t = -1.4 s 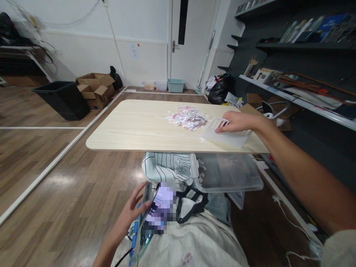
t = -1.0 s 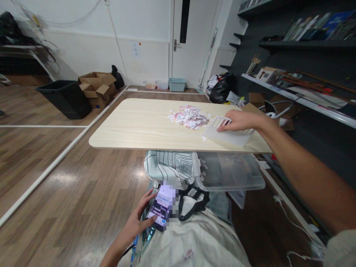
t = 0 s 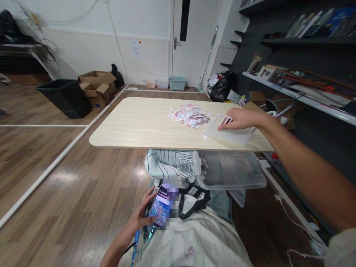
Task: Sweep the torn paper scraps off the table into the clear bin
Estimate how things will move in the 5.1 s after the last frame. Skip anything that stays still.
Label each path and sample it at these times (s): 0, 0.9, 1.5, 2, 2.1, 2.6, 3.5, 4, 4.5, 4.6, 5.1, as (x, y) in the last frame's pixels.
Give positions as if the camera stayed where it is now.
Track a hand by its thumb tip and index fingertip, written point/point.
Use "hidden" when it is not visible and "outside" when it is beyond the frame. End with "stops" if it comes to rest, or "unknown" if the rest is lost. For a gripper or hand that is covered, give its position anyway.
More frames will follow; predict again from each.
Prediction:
left hand: (154, 215)/(158, 193) (157, 214)/(158, 194) (157, 214)/(158, 194) (156, 214)/(158, 194) (155, 214)/(158, 194) (154, 215)/(157, 194) (164, 208)/(158, 192) (165, 213)/(158, 192) (165, 213)/(158, 192) (163, 212)/(158, 192) (157, 214)/(158, 194)

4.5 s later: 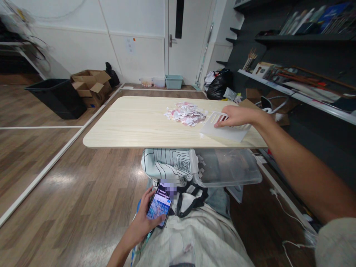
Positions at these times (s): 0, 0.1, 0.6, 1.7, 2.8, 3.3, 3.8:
white slotted plastic scraper: (224, 128) (224, 128) (225, 129) (224, 130) (219, 135) (219, 138) (218, 139)
left hand: (163, 212)/(156, 191) (161, 211)/(156, 192) (155, 214)/(156, 194) stops
right hand: (208, 130)/(220, 126) (208, 129)/(220, 127) (208, 129)/(220, 127) (210, 131)/(220, 130) (219, 138)/(218, 142) (223, 140)/(215, 145) (224, 141)/(214, 145)

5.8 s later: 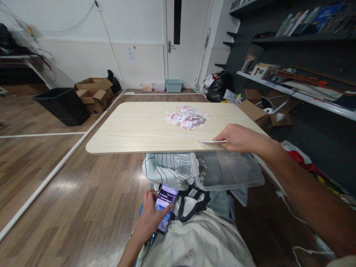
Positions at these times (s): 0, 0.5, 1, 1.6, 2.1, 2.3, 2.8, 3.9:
white slotted plastic scraper: hidden (219, 141) (219, 142) (219, 142) (220, 143) (220, 143) (222, 146) (239, 132)
left hand: (169, 201)/(157, 197) (156, 215)/(157, 199) (158, 221)/(158, 199) (158, 221)/(157, 199) (157, 220)/(157, 199) (158, 220)/(157, 199) (158, 220)/(157, 199) (153, 206)/(157, 199)

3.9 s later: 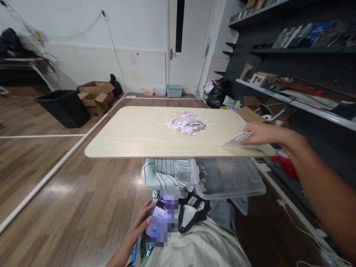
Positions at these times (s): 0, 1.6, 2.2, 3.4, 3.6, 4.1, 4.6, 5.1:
left hand: (150, 215)/(155, 206) (157, 203)/(157, 204) (156, 205)/(157, 205) (158, 208)/(156, 205) (163, 223)/(157, 204) (162, 228)/(157, 204) (160, 203)/(157, 207) (156, 205)/(157, 206)
right hand: (245, 144)/(252, 143) (234, 139)/(236, 138) stops

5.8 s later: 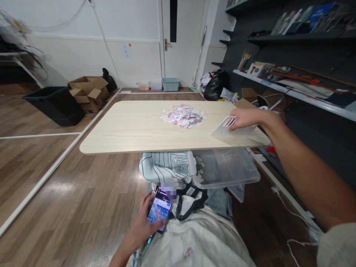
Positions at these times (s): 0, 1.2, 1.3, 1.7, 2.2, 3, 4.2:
left hand: (163, 215)/(156, 197) (165, 201)/(155, 196) (165, 200)/(154, 196) (152, 212)/(153, 201) (149, 214)/(152, 202) (161, 208)/(155, 198) (86, 164)/(94, 173)

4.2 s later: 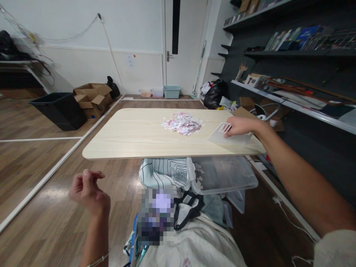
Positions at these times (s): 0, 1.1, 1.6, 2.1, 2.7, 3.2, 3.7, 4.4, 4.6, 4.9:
white slotted plastic scraper: (229, 135) (217, 118) hidden hidden (225, 141) (224, 142) (222, 142) (218, 146) stops
left hand: (87, 169)/(94, 178) (136, 133)/(136, 131) stops
right hand: (226, 137)/(228, 136) (217, 121)/(220, 119) unknown

